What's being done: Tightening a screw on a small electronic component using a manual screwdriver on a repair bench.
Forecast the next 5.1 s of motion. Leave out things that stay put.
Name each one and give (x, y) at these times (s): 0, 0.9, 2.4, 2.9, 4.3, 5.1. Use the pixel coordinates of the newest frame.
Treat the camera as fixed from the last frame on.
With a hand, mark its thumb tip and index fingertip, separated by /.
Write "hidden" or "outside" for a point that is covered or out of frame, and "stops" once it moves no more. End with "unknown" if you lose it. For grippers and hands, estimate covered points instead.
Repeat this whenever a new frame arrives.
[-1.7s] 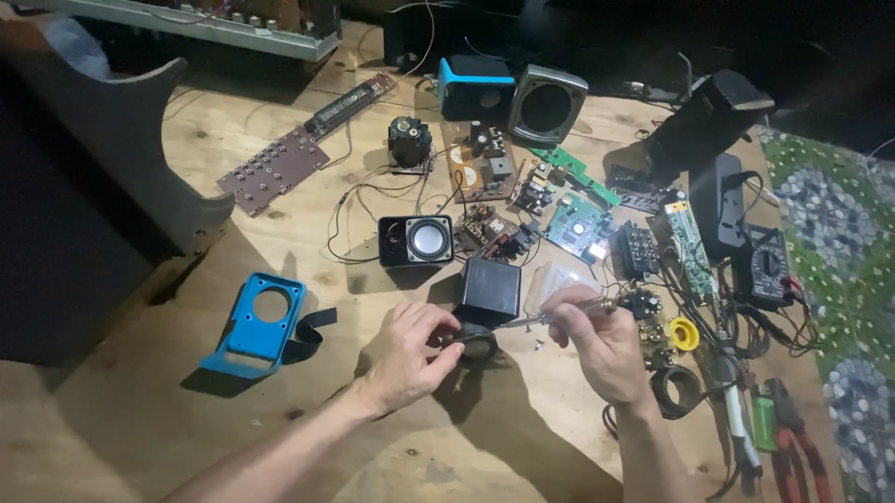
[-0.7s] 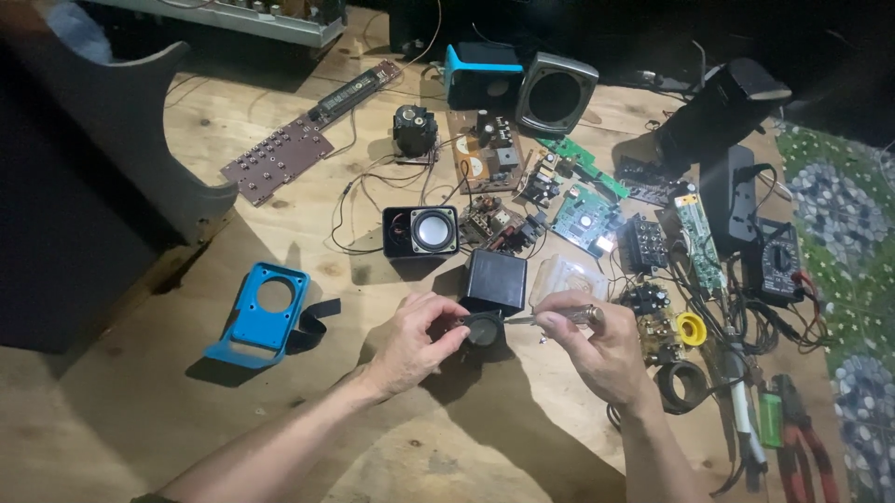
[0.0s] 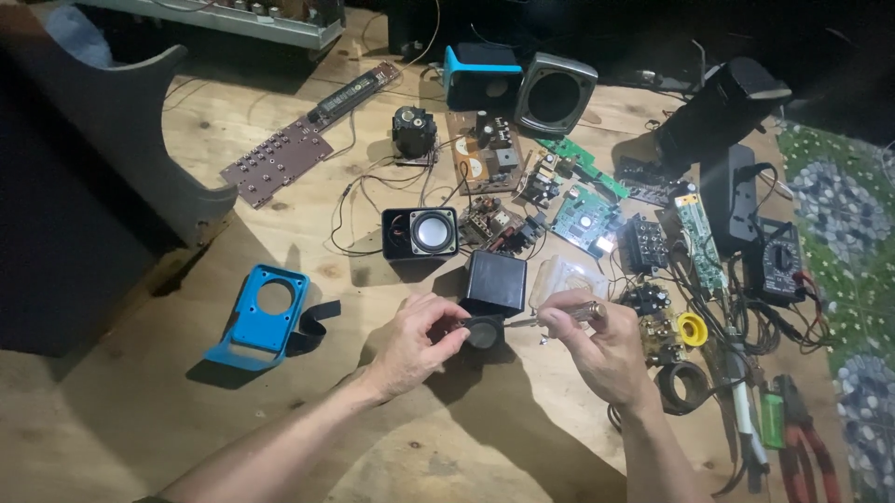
clear-handled screwdriver: (543, 320) (533, 318) (524, 331) (541, 326) (536, 328) (552, 348)
right hand: (544, 311)/(539, 315) (525, 318)/(521, 315) (515, 342)/(509, 330) (536, 324)/(532, 318) (533, 323)/(531, 321) (534, 336)/(528, 344)

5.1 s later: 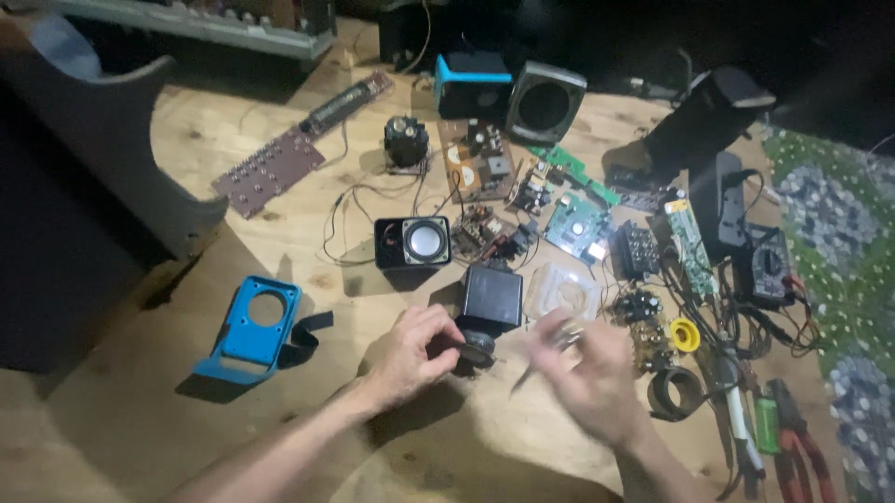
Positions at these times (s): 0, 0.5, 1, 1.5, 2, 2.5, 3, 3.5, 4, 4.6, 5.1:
clear-handled screwdriver: (545, 355) (547, 349) (549, 343) (551, 337) (541, 328) (534, 335) (534, 334) (523, 336) (540, 310) stops
left hand: (456, 348)/(456, 344) (456, 348)/(461, 338) (458, 349)/(460, 344) (456, 348)/(456, 346) (454, 349)/(453, 345) (454, 349)/(453, 344) (455, 349)/(454, 344) (461, 347)/(453, 344) (468, 343)/(463, 330) (460, 365)/(470, 320) (469, 364)/(476, 326)

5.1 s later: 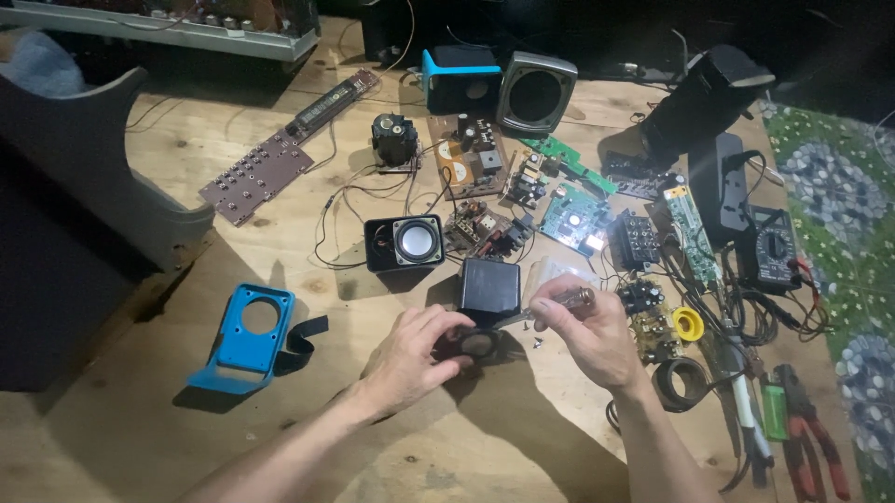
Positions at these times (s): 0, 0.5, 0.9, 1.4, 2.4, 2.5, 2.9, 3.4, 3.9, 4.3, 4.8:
clear-handled screwdriver: (537, 312) (529, 330) (526, 336) (528, 341) (531, 338) (532, 338) (521, 341) (521, 343) (521, 343) (521, 329) (537, 323)
left hand: (465, 366)/(470, 327) (453, 353)/(461, 340) (447, 348)/(459, 344) (449, 352)/(456, 344) (451, 353)/(456, 344) (452, 350)/(455, 345) (452, 353)/(456, 345) (450, 352)/(456, 344) (449, 350)/(455, 344) (464, 344)/(468, 326) (459, 337)/(460, 322)
right hand: (532, 303)/(529, 307) (519, 324)/(516, 324) (518, 336)/(516, 342) (520, 335)/(523, 345) (523, 331)/(525, 340) (523, 329)/(524, 337) (509, 338)/(508, 341) (509, 339)/(509, 342) (509, 339)/(508, 345) (513, 328)/(512, 330) (537, 315)/(534, 319)

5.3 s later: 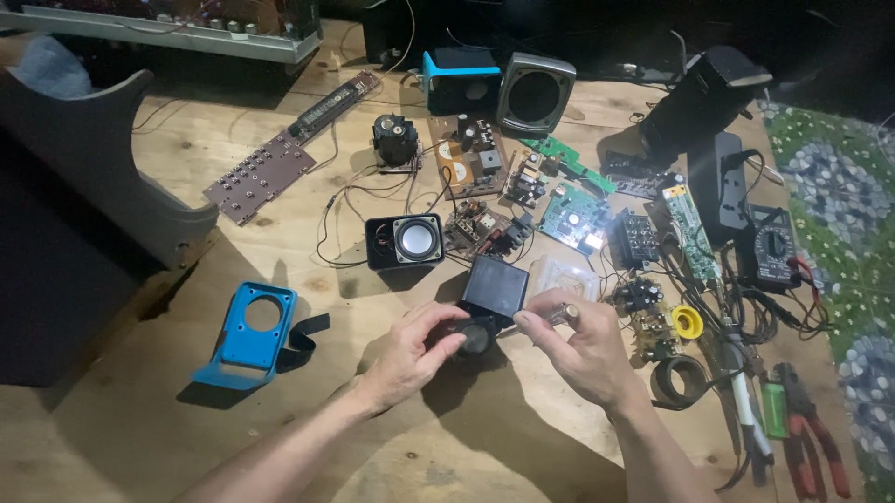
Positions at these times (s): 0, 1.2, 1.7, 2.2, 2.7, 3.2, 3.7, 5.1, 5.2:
clear-handled screwdriver: (531, 323) (523, 328) (519, 330) (518, 331) (515, 332) (524, 326) (531, 328) (522, 345) (516, 347)
left hand: (465, 338)/(467, 314) (463, 349)/(465, 339) (459, 350)/(464, 340) (461, 349)/(463, 341) (458, 349)/(462, 340) (457, 349)/(461, 336) (447, 346)/(463, 334) (456, 352)/(456, 349) (456, 352)/(457, 349)
right hand: (520, 314)/(523, 320) (518, 322)/(516, 325) (512, 325)/(511, 329) (511, 325)/(510, 330) (507, 327)/(508, 333) (521, 320)/(517, 325) (524, 319)/(523, 326) (511, 343)/(511, 345) (506, 345)/(509, 346)

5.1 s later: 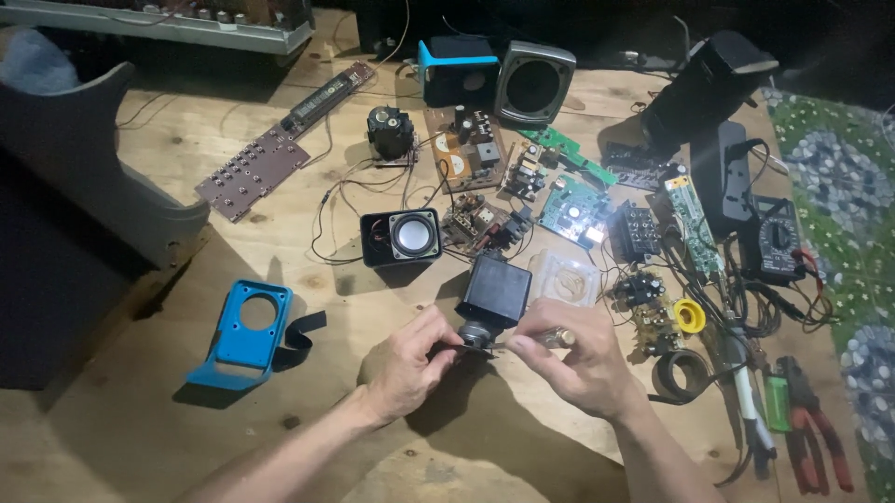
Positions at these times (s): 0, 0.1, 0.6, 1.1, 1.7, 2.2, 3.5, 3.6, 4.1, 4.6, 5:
clear-handled screwdriver: (520, 344) (515, 345) (509, 347) (509, 347) (555, 285) (528, 274) (531, 333) (531, 333) (518, 339) stops
right hand: (509, 342)/(509, 343) (505, 344)/(508, 344) (498, 348)/(503, 351) (498, 349)/(503, 349) (560, 261)/(551, 244) (528, 273)/(517, 252) (522, 331)/(515, 335) (524, 331)/(518, 337) (508, 341)/(502, 339) (513, 340)/(504, 340) (515, 338)/(509, 340)

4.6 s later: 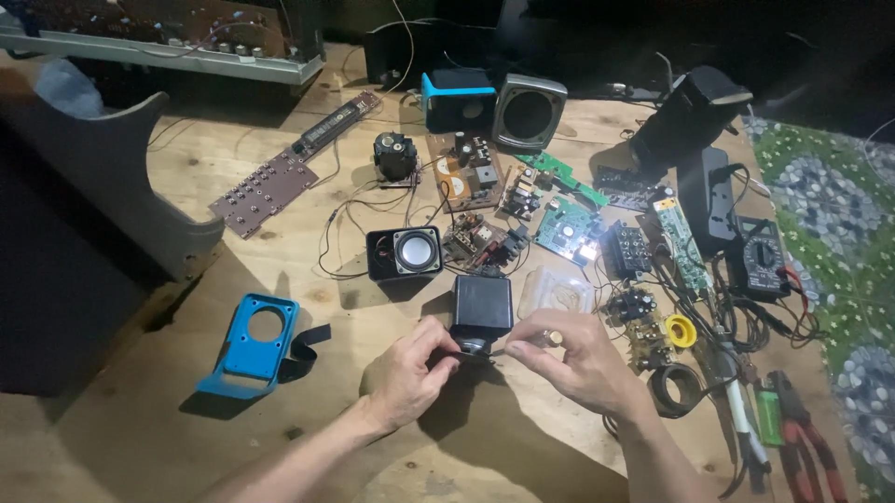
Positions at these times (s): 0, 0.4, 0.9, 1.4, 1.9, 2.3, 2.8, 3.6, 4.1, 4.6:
clear-handled screwdriver: (517, 347) (520, 345) (515, 344) (501, 352) (501, 355) (496, 354) (494, 354) (521, 337) (538, 339) (535, 338)
right hand: (511, 347)/(502, 348) (513, 344)/(507, 347) (509, 344)/(503, 345) (490, 354)/(489, 354) (489, 358)/(487, 355) (483, 356)/(484, 354) (482, 356)/(483, 353) (513, 333)/(511, 340) (527, 330)/(525, 340) (535, 329)/(524, 331)

